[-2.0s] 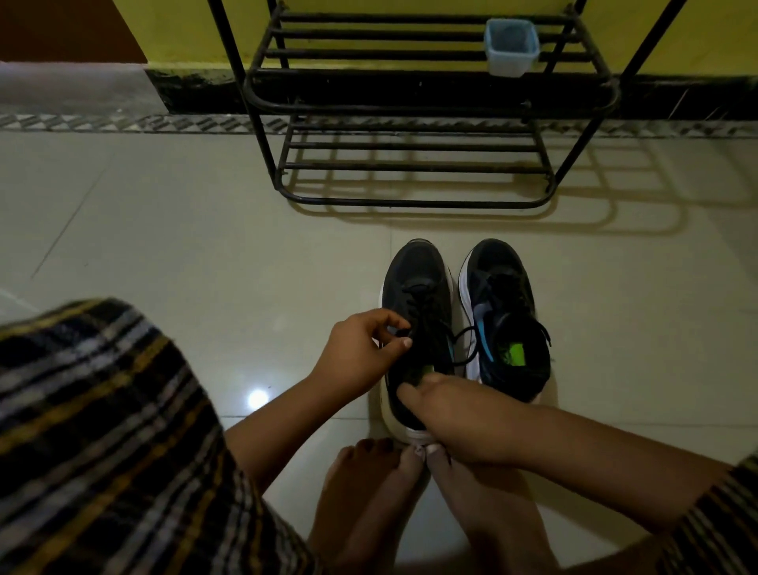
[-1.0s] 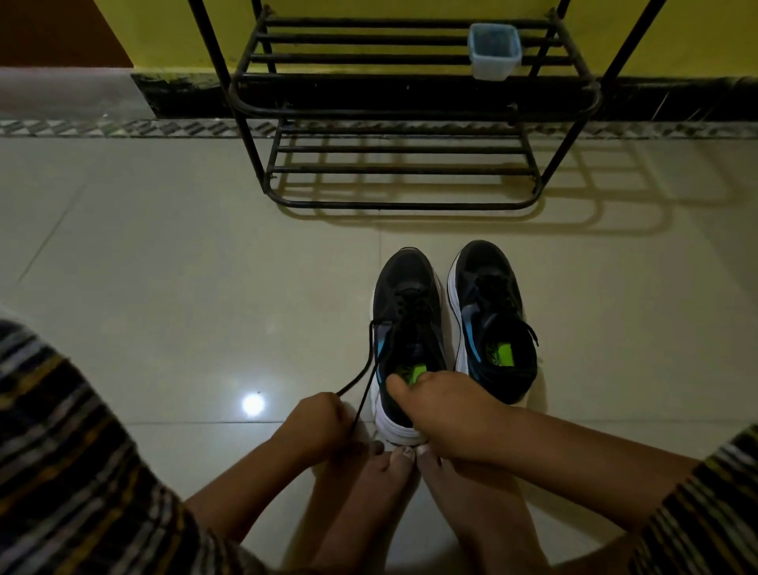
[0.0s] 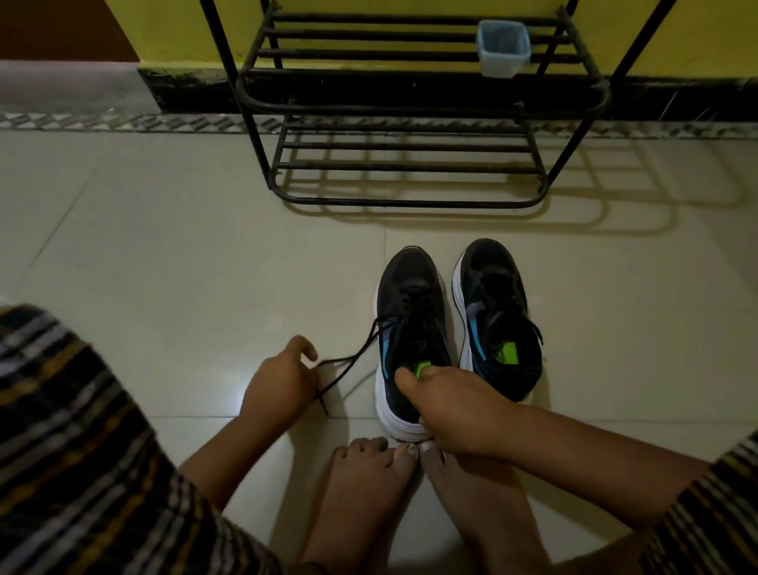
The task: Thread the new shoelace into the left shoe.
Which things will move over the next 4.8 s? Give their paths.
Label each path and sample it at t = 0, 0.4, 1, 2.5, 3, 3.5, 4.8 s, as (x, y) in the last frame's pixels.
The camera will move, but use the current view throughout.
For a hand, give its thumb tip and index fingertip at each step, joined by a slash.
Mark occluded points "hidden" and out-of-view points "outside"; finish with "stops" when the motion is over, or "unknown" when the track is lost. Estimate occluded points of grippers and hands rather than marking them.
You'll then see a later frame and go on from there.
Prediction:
black sneaker with white sole: (412, 341) (412, 341) (414, 341) (411, 330) (404, 328) (404, 329) (412, 337)
black shoelace: (374, 331) (371, 324) (377, 322) (409, 331) (405, 332) (404, 327) (420, 315)
left hand: (314, 363)/(314, 362) (309, 326)/(310, 324) (339, 307)/(347, 318) (401, 334)/(401, 328) (405, 335)/(407, 334) (401, 324)/(404, 338) (412, 353)/(362, 300)
right hand: (424, 405)/(395, 370) (425, 405)/(393, 366) (428, 410)/(400, 377) (430, 348)/(433, 349) (426, 356)/(428, 354) (416, 348)/(413, 344) (476, 235)/(469, 247)

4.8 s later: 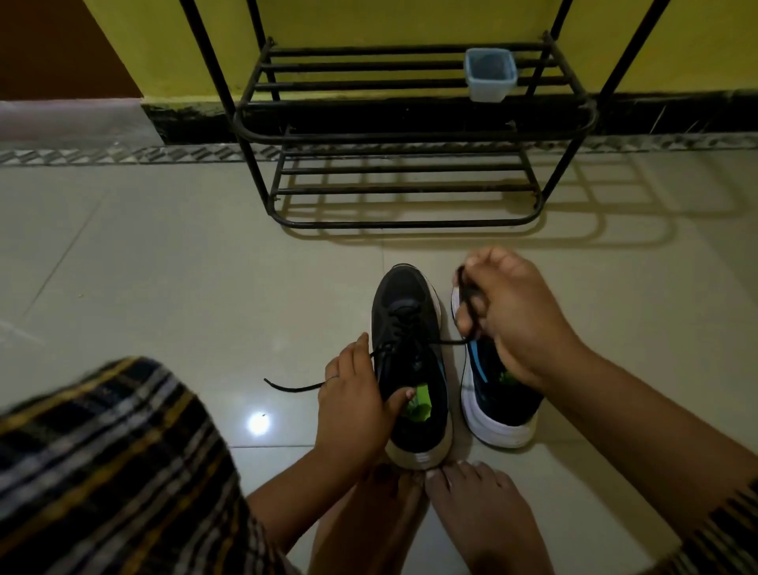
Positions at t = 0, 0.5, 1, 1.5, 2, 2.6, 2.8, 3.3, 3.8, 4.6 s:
black shoelace: (417, 341) (418, 337) (407, 339) (411, 331) (418, 335) (414, 348) (415, 352) (421, 340) (420, 322) (418, 341)
left hand: (412, 377)/(360, 324) (406, 380)/(382, 376) (411, 377)/(376, 330) (394, 339)/(410, 335) (404, 354)/(416, 352) (404, 353)/(412, 362) (414, 360)/(411, 367) (419, 351)/(422, 349) (390, 321)/(406, 328) (357, 347)/(338, 330)
right hand: (469, 259)/(463, 272) (456, 276)/(453, 288) (451, 311)/(453, 329) (433, 324)/(426, 329) (432, 332)/(416, 330) (411, 355)/(410, 364) (415, 359)/(421, 376) (418, 349)/(430, 352) (444, 321)/(438, 334) (447, 329)/(451, 295)

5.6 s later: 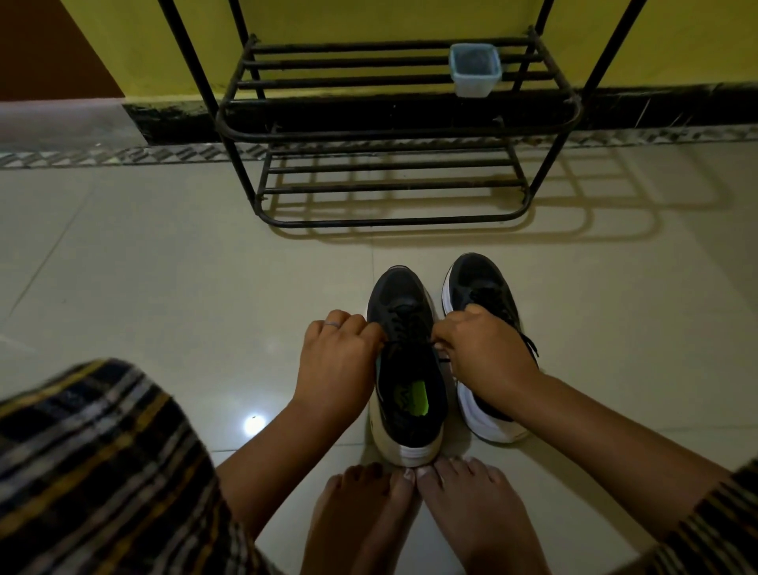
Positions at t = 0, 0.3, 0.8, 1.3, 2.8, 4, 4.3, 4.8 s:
black shoelace: (407, 340) (406, 343) (400, 322) (404, 325) (397, 330) (400, 335) (400, 335) (403, 325)
left hand: (361, 361)/(370, 350) (363, 367)/(368, 359) (372, 312)/(397, 326) (399, 337)/(415, 330) (397, 337)/(398, 311) (401, 344)/(403, 320) (400, 334)/(412, 312) (401, 332)/(405, 314)
right hand: (462, 357)/(451, 358) (463, 350)/(450, 359) (425, 296)/(409, 306) (406, 317)/(395, 304) (407, 332)/(399, 330) (398, 337)/(406, 336) (399, 339)/(408, 335) (406, 353)/(414, 338)

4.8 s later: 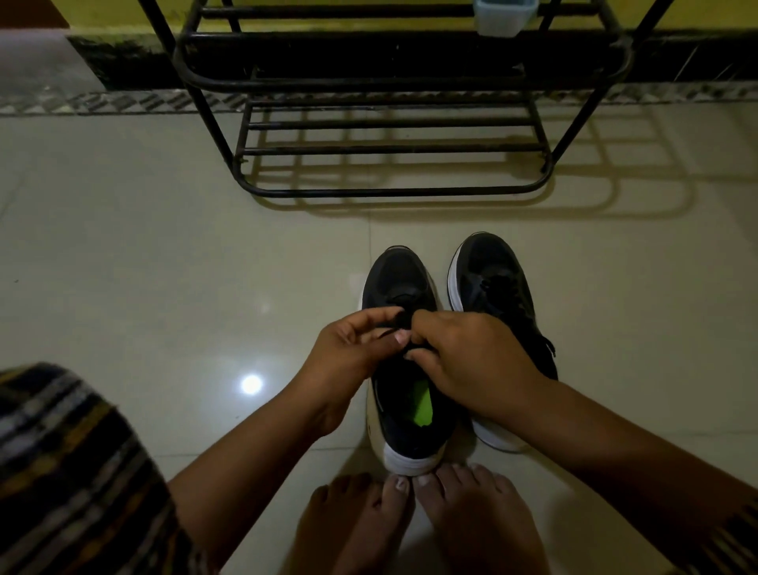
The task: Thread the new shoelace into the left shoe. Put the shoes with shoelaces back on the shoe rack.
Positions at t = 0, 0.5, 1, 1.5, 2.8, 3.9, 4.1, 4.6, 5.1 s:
black sneaker with white sole: (405, 362) (405, 362) (405, 362) (411, 363) (420, 99) outside outside outside outside
black sneaker with white sole: (501, 322) (501, 322) (501, 322) (500, 341) (615, 92) outside outside outside outside
black shoelace: (405, 324) (403, 330) (410, 341) (414, 328) outside outside outside outside outside
left hand: (404, 336)/(409, 312) (366, 319)/(380, 325) (358, 336)/(371, 334) (409, 402)/(380, 357) (374, 154)/(371, 82) outside outside outside outside
right hand: (409, 358)/(419, 343) (431, 339)/(451, 340) (448, 352)/(466, 358) (528, 380)/(529, 364) (651, 175)/(661, 112) outside outside outside outside

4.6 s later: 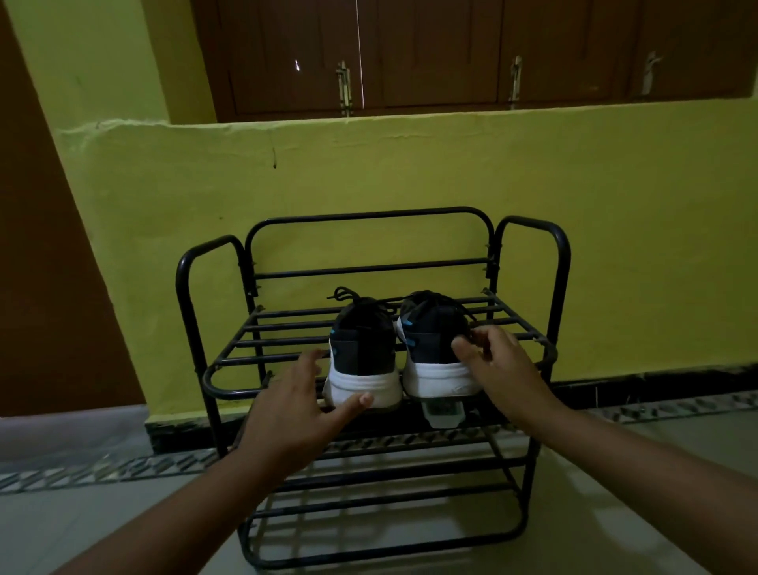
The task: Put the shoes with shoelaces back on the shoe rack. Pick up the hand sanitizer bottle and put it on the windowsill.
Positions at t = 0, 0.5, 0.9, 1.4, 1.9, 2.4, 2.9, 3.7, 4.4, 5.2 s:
black sneaker with white sole: (362, 353) (367, 339) (365, 328) (364, 322) (366, 319) (347, 374) stops
black sneaker with white sole: (437, 345) (435, 329) (430, 322) (428, 315) (426, 313) (413, 311) stops
black shoelace: (358, 299) (367, 292) (364, 285) (365, 283) (364, 282) (362, 281) hidden hidden hidden hidden
left hand: (372, 390)/(330, 344) (398, 375)/(354, 350) (393, 360)/(354, 342) (397, 353)/(357, 337) (389, 350)/(340, 316) (529, 324)/(531, 320) outside outside outside outside
right hand: (455, 339)/(462, 334) (423, 367)/(445, 323) (420, 359)/(443, 319) (424, 346)/(439, 316) (427, 341)/(454, 311) (618, 376)/(612, 380) outside outside outside unknown

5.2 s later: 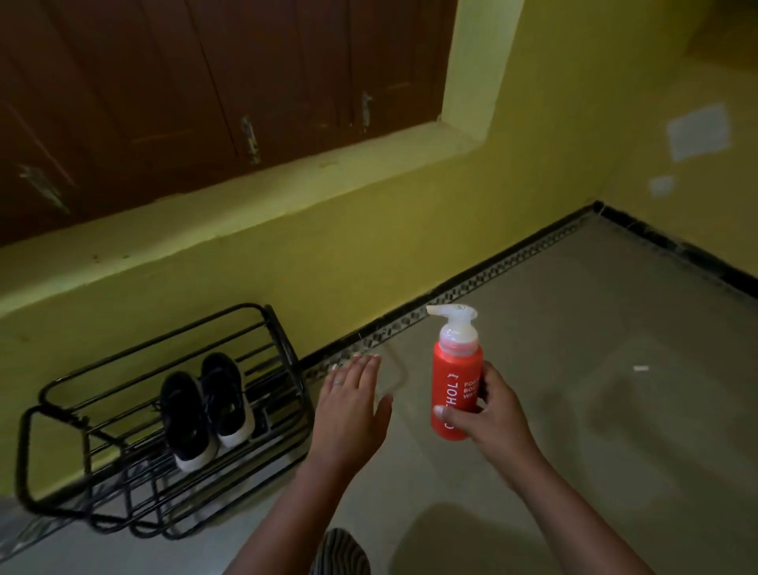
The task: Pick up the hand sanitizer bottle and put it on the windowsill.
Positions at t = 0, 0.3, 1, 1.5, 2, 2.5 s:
red pump sanitizer bottle: (456, 379) (392, 322) (264, 233) (255, 177) (245, 181) (247, 184)
left hand: (390, 392)/(377, 350) (335, 342)/(321, 306) (218, 232)/(207, 210) (235, 209)/(216, 190) (236, 209)/(228, 220) (233, 203)/(220, 197)
right hand: (434, 412)/(454, 366) (372, 351)/(387, 302) (249, 253)/(263, 217) (245, 197)/(250, 169) (238, 196)/(241, 171) (245, 202)/(250, 179)

